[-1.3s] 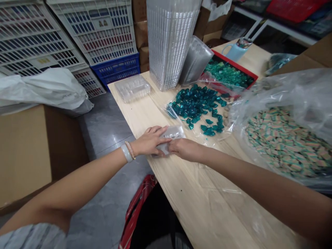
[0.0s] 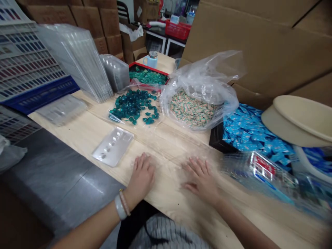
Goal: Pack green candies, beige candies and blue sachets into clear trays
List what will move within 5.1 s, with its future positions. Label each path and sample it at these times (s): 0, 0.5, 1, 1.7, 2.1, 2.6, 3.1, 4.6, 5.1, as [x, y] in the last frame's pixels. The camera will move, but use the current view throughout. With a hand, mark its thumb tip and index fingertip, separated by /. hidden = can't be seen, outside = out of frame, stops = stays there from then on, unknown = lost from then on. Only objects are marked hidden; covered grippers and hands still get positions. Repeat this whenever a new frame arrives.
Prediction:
clear plastic tray: [158, 169] [156, 179] [154, 170] [159, 168] [157, 170] [146, 158] [147, 159] [143, 158] [143, 158]
clear plastic tray: [195, 183] [188, 196] [180, 195] [155, 172] stops
left hand: [152, 174]/[154, 171] [148, 185]/[152, 184] [151, 176]/[158, 157] [113, 146]/[113, 147] [112, 146]/[112, 147] [112, 147]/[112, 147] [111, 146]/[111, 147] [114, 145]/[113, 133] [113, 144]/[113, 133]
right hand: [184, 184]/[184, 165] [191, 184]/[193, 170] [191, 176]/[192, 167] [164, 158]/[162, 147] [132, 157]/[130, 148] [122, 153]/[116, 144] [123, 153]/[117, 145] [125, 147]/[118, 144] [124, 145]/[118, 144]

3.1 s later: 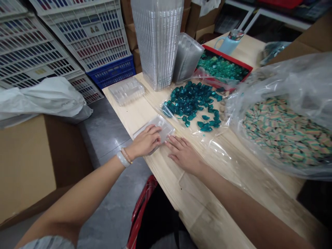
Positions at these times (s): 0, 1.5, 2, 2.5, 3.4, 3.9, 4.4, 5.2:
clear plastic tray: [180, 160] [176, 157] [176, 157] [173, 156] [169, 151] stops
green square candy: hidden hidden hidden hidden hidden [191, 126] [179, 146] [174, 137]
left hand: [161, 143]/[160, 143] [163, 142]/[164, 128] [162, 141]/[164, 128] [162, 142]/[161, 142] [181, 155]/[181, 147] [191, 127]/[192, 131] [183, 140]/[183, 146] [186, 114]/[186, 116]
right hand: [170, 154]/[165, 143] [174, 149]/[166, 142] [173, 147]/[167, 142] [170, 145]/[167, 141] [199, 138]/[196, 133] [194, 128]/[193, 125] [183, 147]/[178, 142] [177, 139]/[174, 133]

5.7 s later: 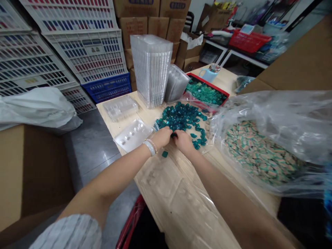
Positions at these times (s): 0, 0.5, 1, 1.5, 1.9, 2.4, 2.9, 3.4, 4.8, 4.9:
green square candy: [173, 135] [174, 147] [176, 165] [156, 153] [164, 158] [160, 160] stops
green square candy: hidden hidden hidden hidden hidden hidden hidden [166, 131] [147, 170] [148, 169]
left hand: [169, 133]/[172, 135] [186, 143]/[191, 139] [175, 167]/[179, 166] [158, 152]/[159, 150] [158, 162]/[163, 154] [156, 170]/[163, 160] [156, 168]/[164, 160] [166, 133]/[168, 130] [147, 170]/[148, 170] [150, 172]/[149, 170]
right hand: [176, 136]/[173, 135] [200, 142]/[200, 138] [174, 165]/[178, 168] [194, 130]/[190, 128] [166, 160]/[164, 158] [173, 169]/[170, 168] [176, 176]/[174, 179] [217, 115]/[216, 111] [161, 170]/[160, 166] [158, 168]/[158, 165]

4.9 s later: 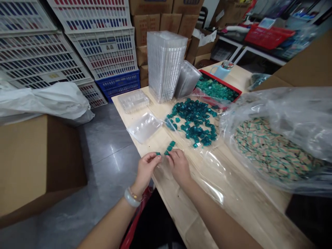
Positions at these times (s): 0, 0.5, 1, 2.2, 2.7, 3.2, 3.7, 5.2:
green square candy: [158, 154] [166, 160] [164, 155] stops
green square candy: hidden hidden hidden [176, 116] [166, 165] [160, 162] stops
green square candy: hidden hidden hidden [163, 117] [161, 161] [151, 158] [189, 189] [190, 179]
left hand: [161, 157]/[160, 156] [162, 155]/[164, 160] [157, 166]/[160, 164] [168, 116]/[166, 119] [166, 164]/[163, 164] [154, 162]/[154, 163] [191, 190]/[192, 193] [180, 115]/[182, 112]
right hand: [168, 155]/[167, 152] [168, 161]/[164, 154] [162, 158]/[163, 158] [173, 118]/[175, 120] [168, 166]/[167, 165] [160, 165]/[161, 164] [190, 196]/[187, 187] [186, 109]/[183, 104]

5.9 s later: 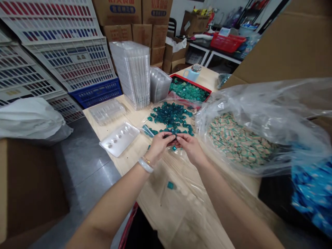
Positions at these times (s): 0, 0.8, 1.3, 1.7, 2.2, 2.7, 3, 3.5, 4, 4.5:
clear plastic tray: [146, 161] [146, 161] [146, 161] [146, 161] [146, 161] [146, 161] [146, 161] [139, 154] stops
clear plastic tray: [177, 194] [177, 194] [177, 194] [177, 194] [177, 194] [177, 194] [184, 195] [168, 187] [169, 191] [169, 191]
green square candy: [148, 154] [148, 154] [148, 154] [148, 154] [148, 154] [148, 154] [148, 154] [144, 148] stops
green square candy: [146, 160] [146, 160] [146, 160] [146, 160] [146, 160] [146, 160] [146, 160] [139, 152] stops
green square candy: [144, 167] [144, 167] [144, 167] [144, 167] [144, 167] [144, 167] [144, 167] [134, 157] stops
green square candy: [141, 175] [141, 175] [141, 175] [141, 175] [141, 175] [141, 175] [141, 175] [129, 163] stops
green square candy: [175, 138] [193, 193] [180, 191] [180, 191] [180, 191] [180, 191] [181, 192] [163, 179] stops
green square candy: [167, 136] [166, 166] [166, 187] [172, 191] [190, 221] [195, 213] [187, 197] [169, 185] stops
green square candy: hidden hidden hidden hidden hidden hidden hidden hidden [164, 132] [166, 170]
right hand: [176, 137]/[175, 136] [194, 196]/[191, 191] [183, 193]/[179, 192] [184, 195]/[181, 188] [197, 224]/[193, 220] [197, 219]/[192, 210] [192, 200]/[190, 199] [176, 174]/[177, 165] [174, 145]/[172, 143] [176, 192]/[176, 191]

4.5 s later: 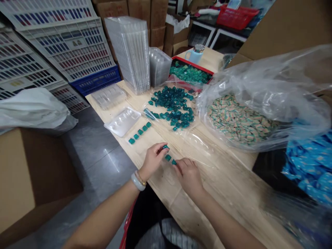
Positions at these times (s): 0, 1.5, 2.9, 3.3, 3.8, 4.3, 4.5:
clear plastic tray: [172, 166] [172, 166] [172, 166] [166, 163] [173, 150] stops
green square candy: [172, 160] [172, 160] [172, 160] [157, 149] stops
green square candy: [168, 158] [168, 158] [168, 158] [161, 153] stops
green square candy: hidden hidden [173, 162] [174, 163] [179, 153] stops
green square candy: [165, 147] [184, 167] [178, 165] [179, 167] [179, 165] [179, 165] hidden
left hand: [167, 150]/[168, 145] [185, 167]/[185, 169] [174, 170]/[174, 171] [170, 160]/[169, 163] [166, 118]/[165, 116] [171, 118]/[169, 119] [182, 127]/[179, 124]
right hand: [175, 164]/[174, 164] [186, 174]/[183, 167] [180, 168]/[179, 169] [181, 170]/[180, 162] [173, 121]/[171, 123] [181, 122]/[180, 119] [185, 128]/[186, 125]

